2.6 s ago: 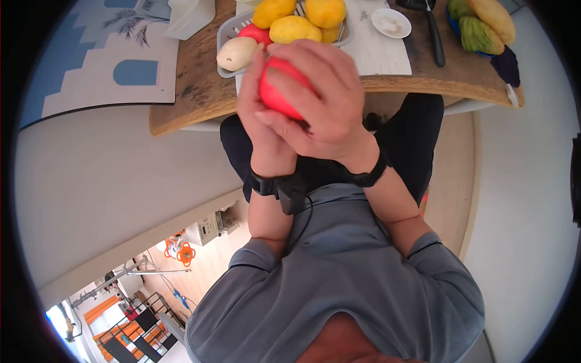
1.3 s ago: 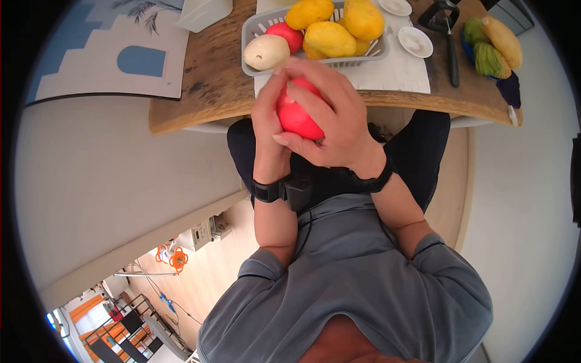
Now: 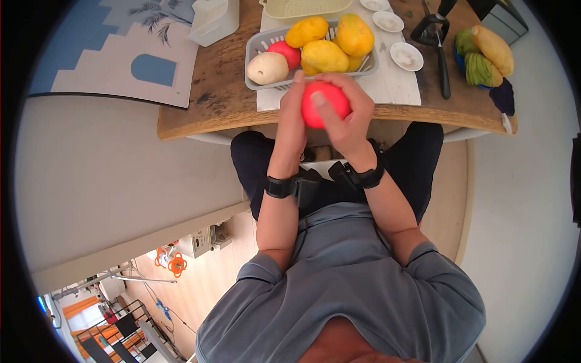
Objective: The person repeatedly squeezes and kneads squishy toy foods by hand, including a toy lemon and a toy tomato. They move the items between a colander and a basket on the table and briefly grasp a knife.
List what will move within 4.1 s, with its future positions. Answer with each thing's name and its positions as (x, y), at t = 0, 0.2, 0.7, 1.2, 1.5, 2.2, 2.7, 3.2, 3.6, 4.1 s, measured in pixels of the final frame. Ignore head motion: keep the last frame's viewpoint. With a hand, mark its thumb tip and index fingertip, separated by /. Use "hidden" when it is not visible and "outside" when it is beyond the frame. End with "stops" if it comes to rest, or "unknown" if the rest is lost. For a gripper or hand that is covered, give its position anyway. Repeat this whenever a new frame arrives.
red squishy toy tomato: (325, 105) (334, 99) (311, 93) (319, 102) (330, 102) (295, 96) (316, 98) (309, 105) (315, 108) (328, 106)
left hand: (303, 79)/(316, 79) (343, 91)/(327, 73) (326, 78)/(309, 70) (291, 75)/(308, 73) (345, 97)/(329, 72) (267, 75)/(284, 70) (326, 84)/(317, 73) (308, 86)/(311, 80) (295, 80)/(308, 79) (346, 100)/(335, 83)
right hand: (313, 100)/(320, 80) (346, 73)/(334, 73) (332, 73)/(321, 78) (300, 111)/(318, 75) (344, 74)/(327, 75) (289, 111)/(313, 68) (321, 84)/(324, 74) (323, 78)/(311, 86) (299, 110)/(310, 84) (344, 70)/(321, 77)

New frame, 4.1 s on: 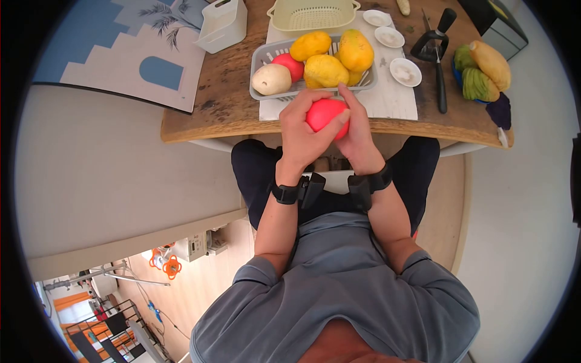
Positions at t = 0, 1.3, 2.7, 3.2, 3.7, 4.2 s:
red squishy toy tomato: (328, 119) (301, 115) (307, 110) (310, 118) (315, 113) (296, 118)
left hand: (344, 113)/(335, 96) (305, 94)/(307, 93) (307, 93)/(300, 88) (285, 90)/(307, 86) (310, 95)/(317, 84) (271, 91)/(292, 83)
right hand: (344, 84)/(322, 90) (316, 98)/(315, 101) (313, 103)/(320, 93) (323, 101)/(322, 84) (330, 99)/(330, 93) (285, 144)/(286, 107)

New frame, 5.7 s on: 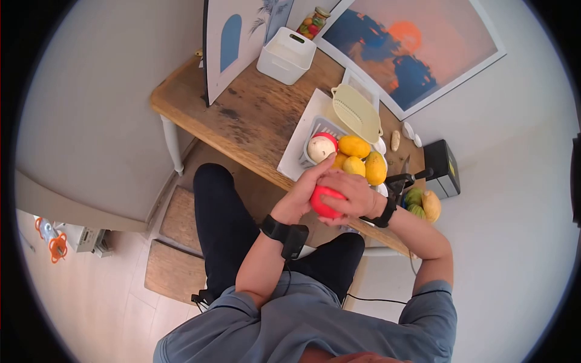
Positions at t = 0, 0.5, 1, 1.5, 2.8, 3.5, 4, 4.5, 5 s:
red squishy toy tomato: (328, 201) (324, 172) (332, 166) (335, 172) (328, 181) (342, 175) (373, 114) (347, 105) (347, 105)
left hand: (327, 155)/(343, 172) (307, 150)/(328, 141) (314, 155)/(328, 137) (334, 162)/(337, 145) (326, 157)/(335, 160) (340, 155)/(346, 157) (347, 161)/(355, 170) (333, 155)/(341, 168) (333, 155)/(340, 169)
right hand: (323, 214)/(318, 201) (325, 164)/(331, 148) (320, 167)/(329, 154) (325, 180)/(348, 155) (329, 188)/(346, 163) (340, 180)/(353, 159) (384, 113)/(395, 115) (361, 140)/(366, 138) (347, 149)/(360, 134)

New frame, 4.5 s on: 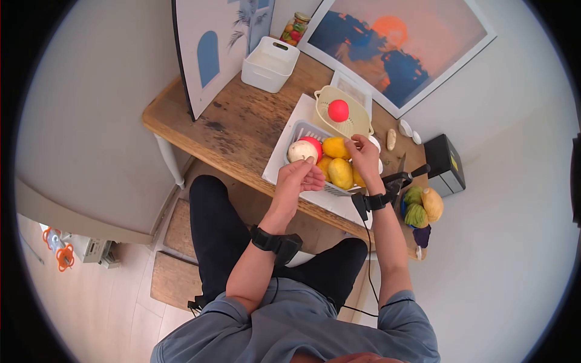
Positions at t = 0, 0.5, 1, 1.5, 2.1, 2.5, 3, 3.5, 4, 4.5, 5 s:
glossy yellow squishy toy lemon: (337, 148) (335, 144) (312, 184) (322, 192) (338, 184) (346, 198) (365, 213) (400, 236) (400, 242) (398, 228) (401, 240)
left hand: (308, 157)/(319, 171) (309, 158)/(318, 171) (304, 158)/(316, 161) (308, 158)/(320, 164) (346, 182)/(336, 173) (332, 169)/(335, 184) (355, 182)/(349, 201) (396, 241)/(388, 213) (389, 203)/(378, 217) (387, 234)/(385, 200) (389, 208)/(377, 224)
right hand: (345, 141)/(352, 138) (330, 151)/(345, 135) (294, 199)/(313, 175) (305, 191)/(314, 181) (353, 170)/(344, 168) (352, 187)/(349, 180) (376, 198)/(373, 187) (409, 218)/(403, 208) (409, 218)/(401, 207) (409, 209)/(400, 198) (415, 218)/(404, 209)

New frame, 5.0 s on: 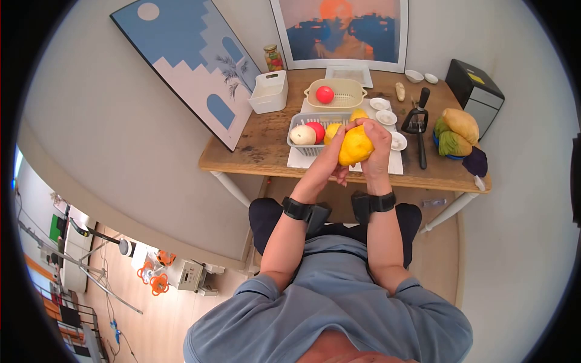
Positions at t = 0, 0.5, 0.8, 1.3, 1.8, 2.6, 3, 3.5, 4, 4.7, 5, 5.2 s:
glossy yellow squishy toy lemon: (356, 145) (341, 113) (344, 138) (355, 140) (333, 146) (345, 142) (345, 149) (349, 121) (338, 76) (338, 72) (329, 75) (329, 77)
left hand: (341, 128)/(356, 151) (342, 106)/(339, 116) (341, 125)/(339, 137) (338, 128)/(346, 138) (319, 126)/(339, 140) (341, 144)/(343, 146) (350, 163)/(337, 152) (341, 124)/(349, 132) (336, 79)/(339, 74) (325, 87)/(321, 68) (330, 91)/(324, 65) (330, 93)/(323, 67)
right hand: (368, 123)/(356, 122) (358, 91)/(348, 91) (359, 118)/(346, 116) (370, 121)/(356, 121) (349, 124)/(338, 126) (364, 123)/(351, 120) (364, 127)/(347, 126) (363, 100)/(350, 96) (346, 66)/(337, 60) (342, 65)/(343, 61) (329, 77)/(333, 64) (329, 80)/(332, 66)

